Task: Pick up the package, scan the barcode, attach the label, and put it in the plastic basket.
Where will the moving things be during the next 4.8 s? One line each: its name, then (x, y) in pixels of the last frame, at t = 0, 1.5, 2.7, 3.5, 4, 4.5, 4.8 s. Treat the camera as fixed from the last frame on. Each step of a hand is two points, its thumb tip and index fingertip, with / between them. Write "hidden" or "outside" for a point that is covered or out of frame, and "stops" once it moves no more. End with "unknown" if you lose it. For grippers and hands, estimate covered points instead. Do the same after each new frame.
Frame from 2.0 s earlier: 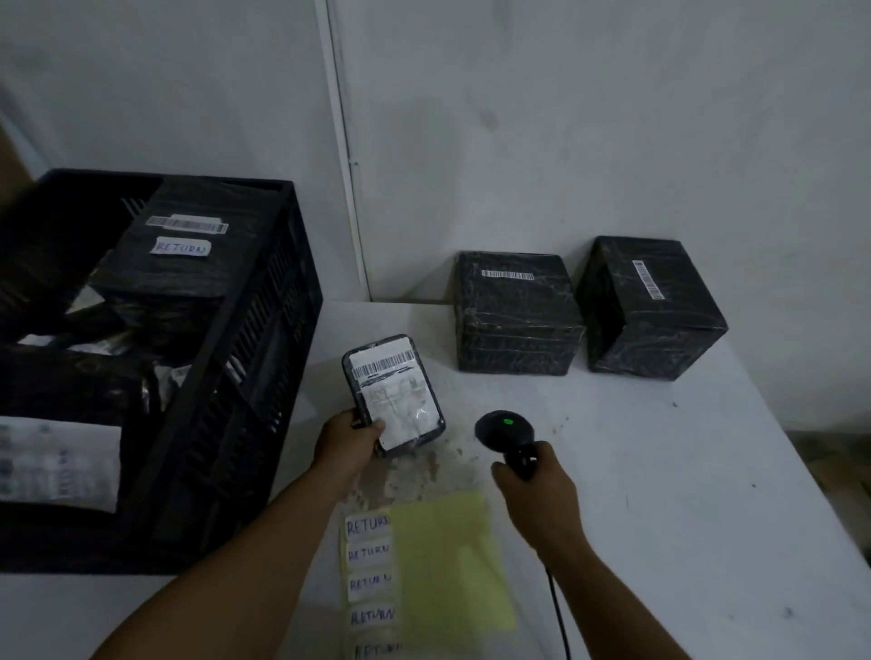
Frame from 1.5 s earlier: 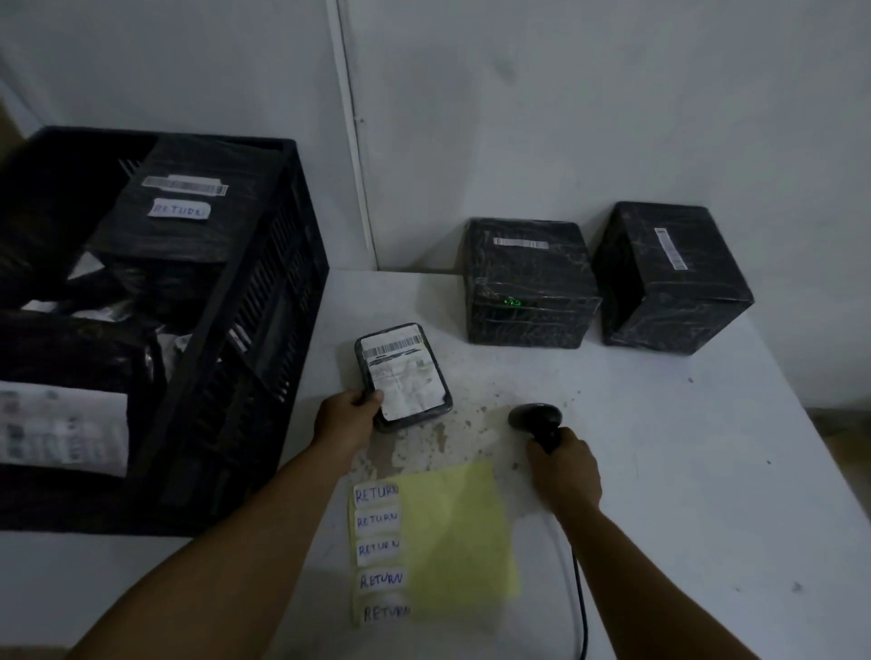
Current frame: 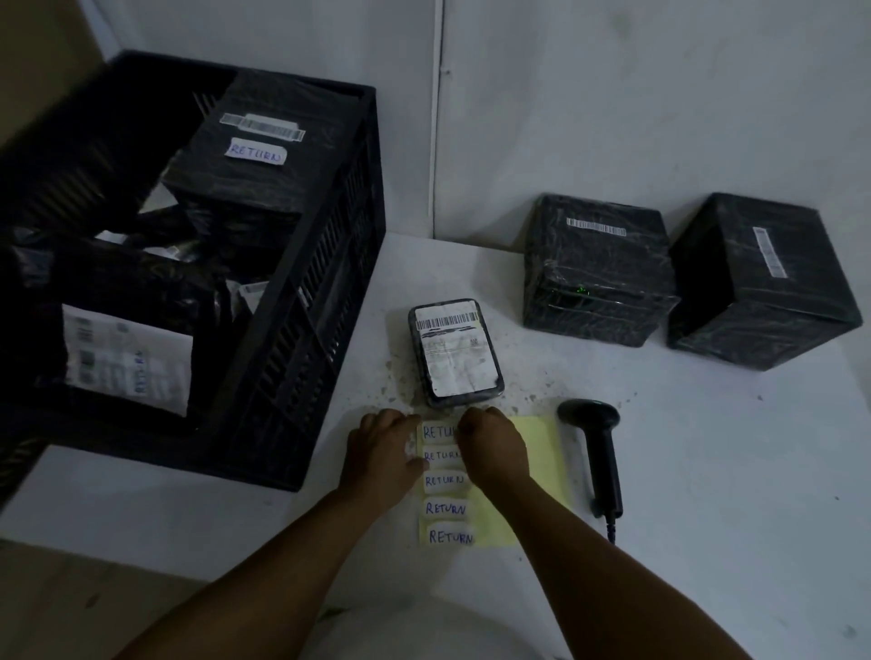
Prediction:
small flat black package with white shipping label: (456, 352) (456, 352) (456, 352) (452, 355) (453, 360) (474, 286) (413, 175)
white RETURN label: (441, 431) (457, 395) (453, 318) (451, 321) (453, 330) (460, 247) (330, 116)
left hand: (428, 459)/(419, 415) (442, 384)/(434, 378) (438, 341)/(439, 341) (431, 345)/(428, 337) (429, 352)/(427, 346) (427, 286)/(402, 264) (343, 242)/(336, 216)
right hand: (465, 423)/(464, 433) (476, 404)/(481, 408) (462, 333)/(463, 336) (468, 325)/(482, 327) (481, 355)/(491, 359) (504, 310)/(513, 286) (457, 211)/(454, 178)

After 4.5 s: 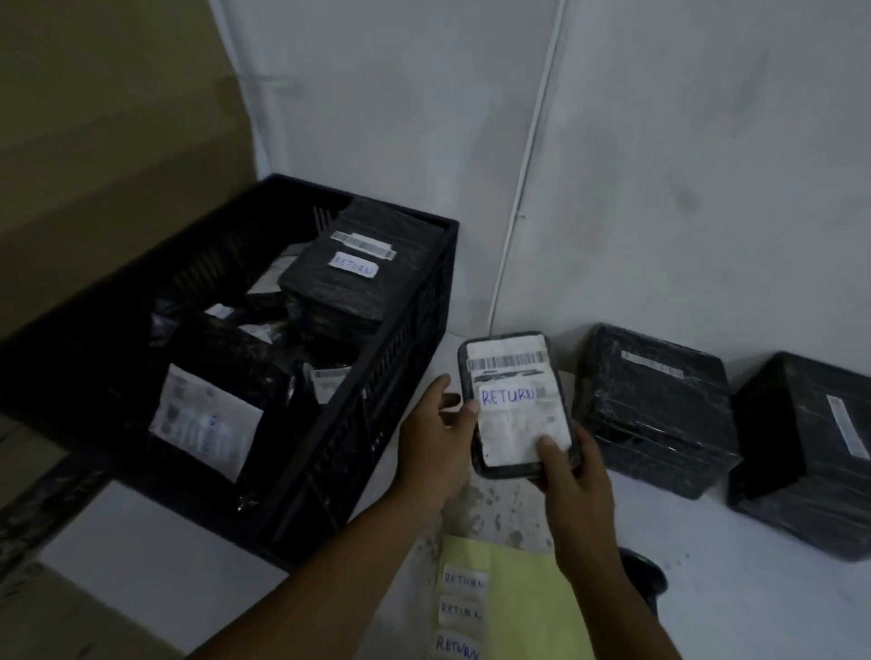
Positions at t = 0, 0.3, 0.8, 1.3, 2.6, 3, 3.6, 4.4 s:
small flat black package with white shipping label: (516, 406) (474, 308) (270, 278) (248, 237) stops
wide black wrapped box with barcode: (656, 408) (656, 408) (656, 408) (656, 408) (656, 408) (656, 408) (640, 398) (542, 399)
white RETURN label: (508, 395) (456, 302) (233, 261) (210, 227) hidden hidden hidden hidden
left hand: (470, 399)/(449, 373) (403, 364)/(401, 339) (129, 353)/(127, 339) (129, 356)/(132, 340) (376, 399)/(377, 375) (543, 437)/(546, 431) (612, 387)/(596, 381) (504, 406)/(487, 400)
right hand: (542, 438)/(555, 416) (509, 350)/(510, 320) (280, 277)/(286, 254) (222, 271)/(244, 241) (469, 367)/(468, 371) (656, 451)/(658, 448) (706, 430)/(725, 442) (618, 521)/(675, 516)

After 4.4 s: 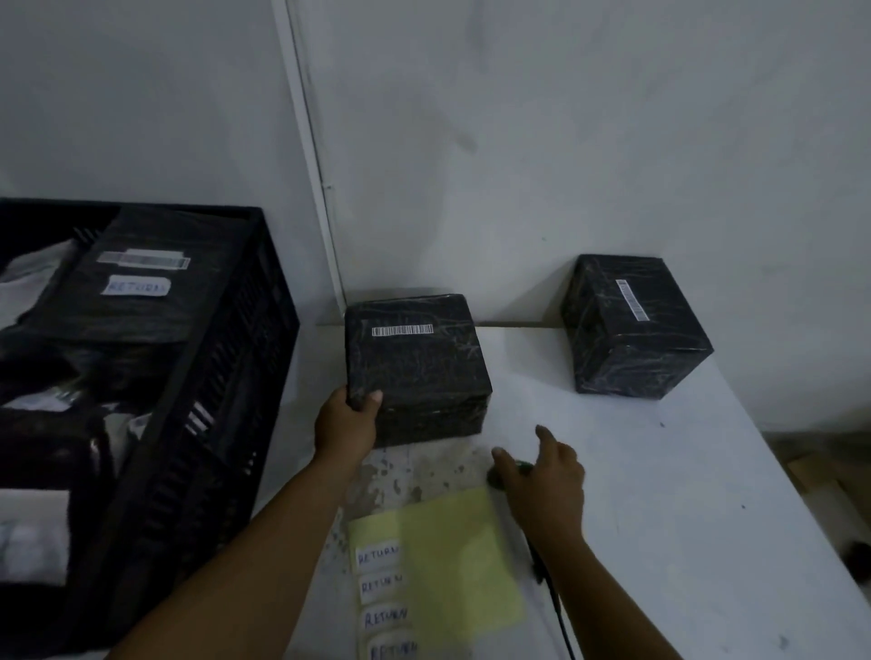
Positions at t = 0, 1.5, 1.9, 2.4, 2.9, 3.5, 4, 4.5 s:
black handheld barcode scanner: (519, 498) (459, 469) (461, 466) (475, 467) (482, 468) (478, 463) (476, 466) (475, 475)
left hand: (375, 387)/(361, 386) (367, 454)/(356, 446) (366, 454)/(353, 445) (364, 450)/(352, 442) (351, 440)/(342, 432) (348, 437)/(338, 433) (350, 443)/(338, 441) (353, 448)/(340, 447)
right hand: (497, 452)/(542, 429) (430, 500)/(438, 507) (429, 503)/(441, 520) (440, 505)/(456, 529) (447, 504)/(461, 530) (441, 497)/(457, 528) (439, 502)/(451, 528) (440, 516)/(452, 540)

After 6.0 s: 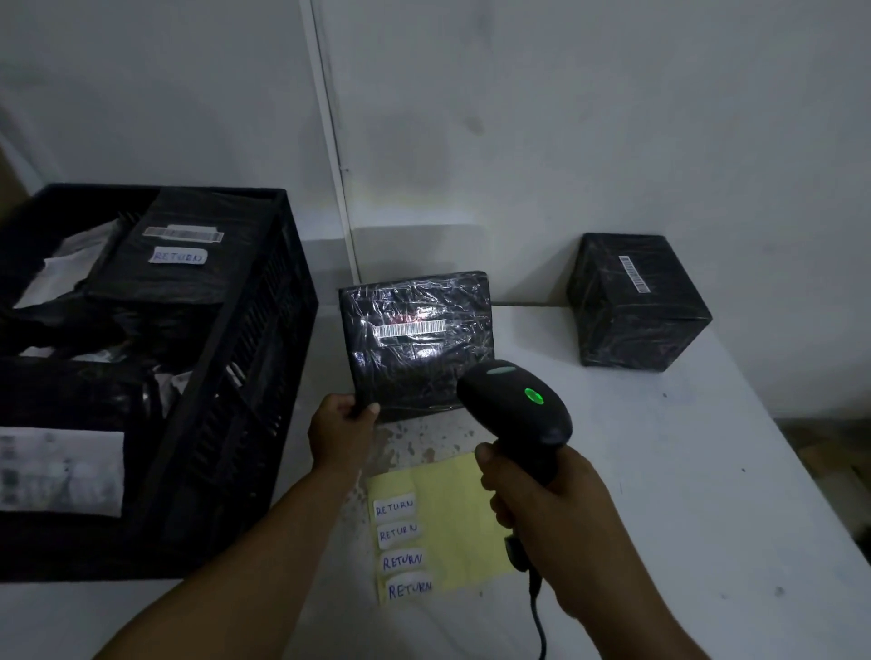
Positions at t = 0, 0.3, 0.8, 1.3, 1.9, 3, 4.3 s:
black handheld barcode scanner: (521, 419) (502, 400) (496, 397) (488, 398) (537, 421) (549, 448) (549, 468)
left hand: (373, 405)/(358, 405) (376, 405)/(360, 406) (378, 407)/(364, 407) (377, 407)/(364, 408) (372, 394)/(360, 396) (347, 436)/(341, 430) (392, 529)/(379, 480)
right hand: (482, 450)/(487, 477) (472, 428)/(475, 450) (466, 426)/(471, 450) (459, 428)/(467, 449) (522, 448)/(536, 436) (495, 462)/(521, 439) (413, 496)/(419, 506)

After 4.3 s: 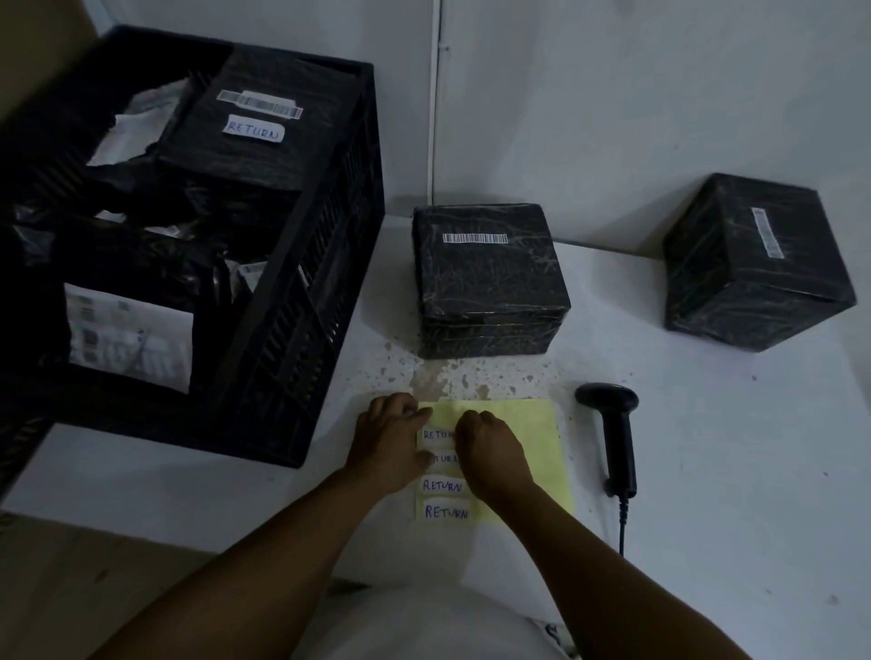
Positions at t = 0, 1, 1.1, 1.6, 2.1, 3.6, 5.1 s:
white RETURN label: (440, 434) (440, 434) (444, 436) (441, 437) (443, 441) (488, 256) (483, 251)
left hand: (436, 453)/(428, 405) (439, 462)/(436, 396) (438, 466)/(446, 395) (445, 462)/(446, 406) (446, 462)/(448, 406) (477, 251)/(476, 242) (454, 258)/(424, 240)
right hand: (462, 427)/(466, 437) (460, 440)/(466, 423) (460, 434)/(465, 427) (460, 432)/(468, 442) (459, 436)/(464, 443) (498, 254)/(505, 261) (516, 258)/(561, 240)

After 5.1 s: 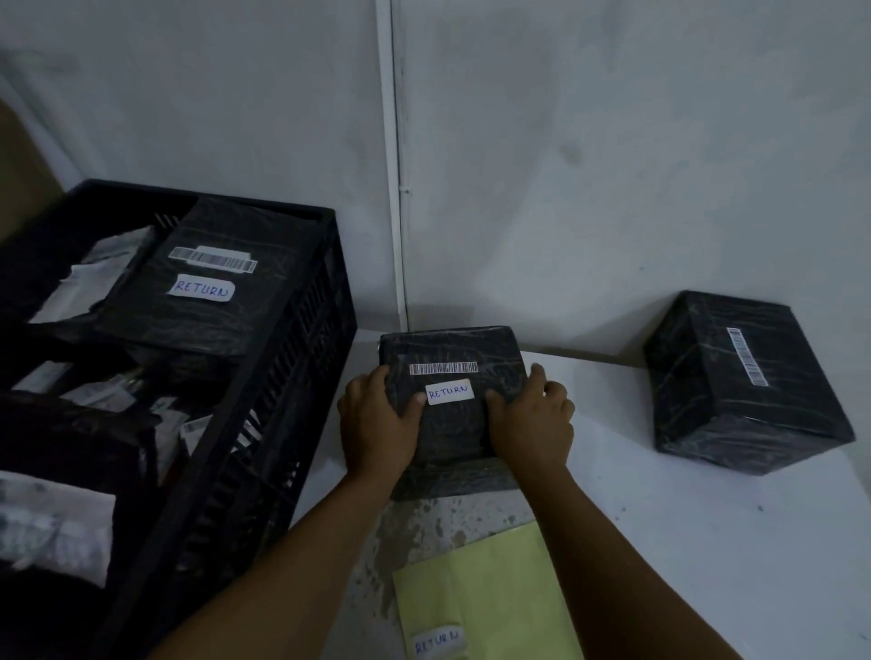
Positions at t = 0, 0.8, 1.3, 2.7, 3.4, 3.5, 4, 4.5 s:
wide black wrapped box with barcode: (453, 408) (477, 328) (49, 226) outside hidden hidden hidden hidden
tall black wrapped box with barcode: (744, 380) (744, 380) (744, 380) (744, 380) (744, 380) (744, 380) (755, 378) (592, 393)
white RETURN label: (449, 392) (442, 311) outside outside hidden hidden hidden hidden
left hand: (420, 393)/(390, 371) (369, 326)/(351, 286) outside (126, 363)/(127, 331) (532, 479)/(528, 456) (534, 480)/(531, 456) (516, 496)/(517, 469) (483, 498)/(480, 475)
right hand: (487, 391)/(535, 367) (587, 362)/(586, 344) (119, 281)/(141, 218) (274, 364)/(285, 337) (694, 461)/(722, 449) (716, 445)/(768, 427) (699, 399)/(746, 375) (561, 444)/(591, 398)

